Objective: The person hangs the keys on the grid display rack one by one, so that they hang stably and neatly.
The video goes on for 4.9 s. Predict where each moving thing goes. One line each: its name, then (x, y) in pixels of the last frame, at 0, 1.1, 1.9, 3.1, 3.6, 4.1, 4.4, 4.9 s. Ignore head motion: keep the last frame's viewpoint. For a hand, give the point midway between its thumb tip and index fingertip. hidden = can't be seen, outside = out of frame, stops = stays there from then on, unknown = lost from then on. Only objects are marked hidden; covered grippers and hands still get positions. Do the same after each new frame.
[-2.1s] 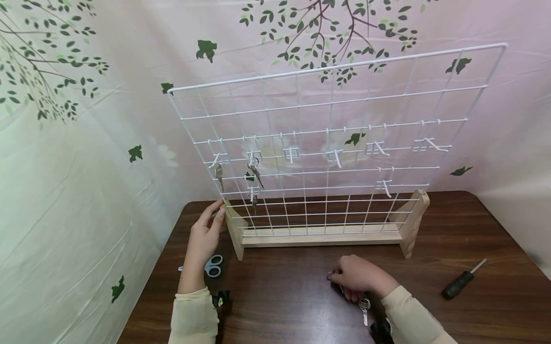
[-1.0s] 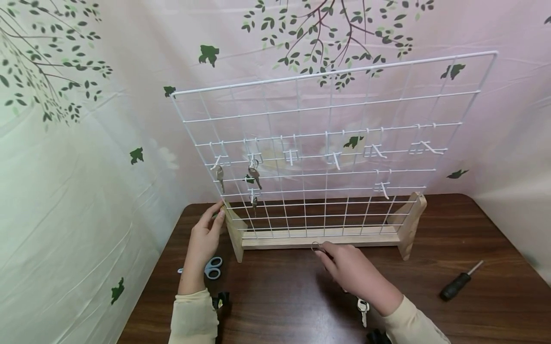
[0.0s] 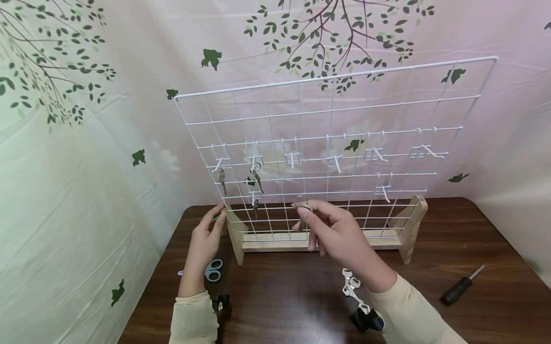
silver key on a ring: (300, 220) (294, 189) (293, 178) stops
right hand: (301, 213) (292, 182) (301, 185) (354, 226) (358, 255) (356, 274) (354, 280) (354, 280)

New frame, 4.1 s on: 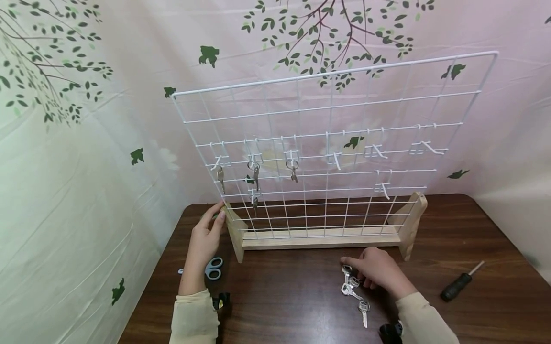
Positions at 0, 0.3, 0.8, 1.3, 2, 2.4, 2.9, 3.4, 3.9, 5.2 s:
silver key with a slotted head: (347, 273) (346, 278) (346, 279) (344, 280) (341, 281) (346, 282) (333, 265) (326, 250) (323, 240) (329, 190)
right hand: (356, 271) (354, 277) (353, 277) (352, 279) (351, 283) (348, 281) (335, 260) (330, 245) (330, 236) (338, 182)

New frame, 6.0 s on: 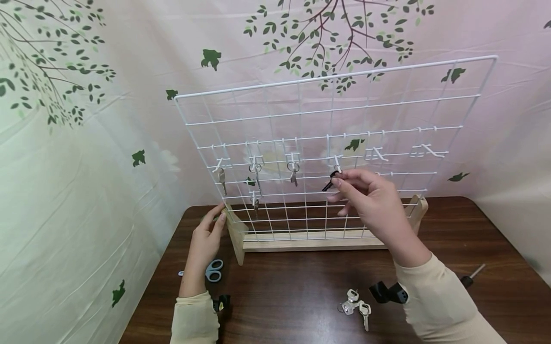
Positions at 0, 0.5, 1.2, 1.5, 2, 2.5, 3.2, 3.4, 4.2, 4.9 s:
right hand: (340, 182) (342, 184) (354, 210) (358, 233) (358, 273) (361, 293) (359, 303) (358, 303) (356, 298) (350, 297)

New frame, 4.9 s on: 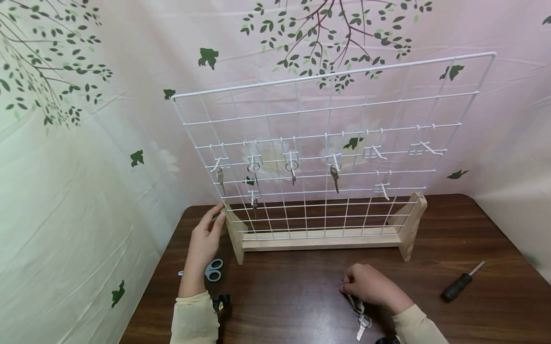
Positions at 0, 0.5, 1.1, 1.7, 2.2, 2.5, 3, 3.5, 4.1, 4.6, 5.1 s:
silver key on a ring: (347, 291) (341, 285) (343, 261) (354, 232) (369, 204) (377, 186) (374, 179) (372, 176) (372, 171) stops
right hand: (350, 295) (340, 284) (341, 256) (357, 228) (375, 199) (382, 181) (380, 172) (378, 171) (378, 172) (389, 173) (387, 199)

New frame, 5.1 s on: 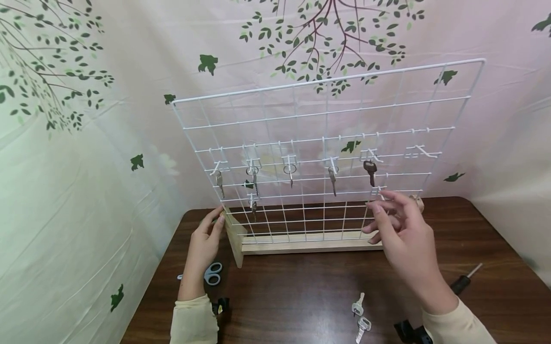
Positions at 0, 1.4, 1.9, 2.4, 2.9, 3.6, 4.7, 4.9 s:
silver key on a ring: (358, 306) (357, 307) (357, 307) (357, 307) (353, 306) (354, 304) (343, 280) (342, 267)
right hand: (384, 201) (361, 308) (364, 313) (364, 314) (363, 312) (364, 314) (348, 289) (347, 273)

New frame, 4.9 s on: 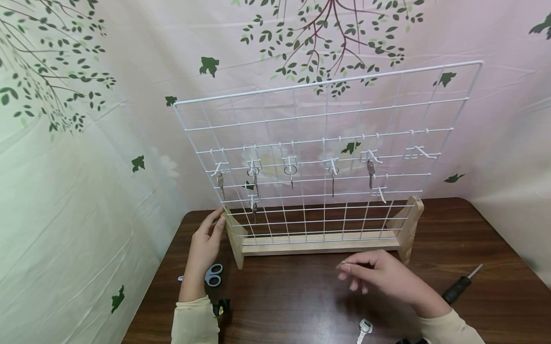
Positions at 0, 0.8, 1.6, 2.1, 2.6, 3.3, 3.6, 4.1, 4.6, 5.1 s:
silver key on a ring: (343, 268) (382, 231) (385, 218) (383, 208) (382, 209) (380, 205) stops
right hand: (347, 274) (376, 220) (380, 210) (376, 209) (376, 214) (375, 225) (372, 230) (359, 256) (367, 307) (370, 332)

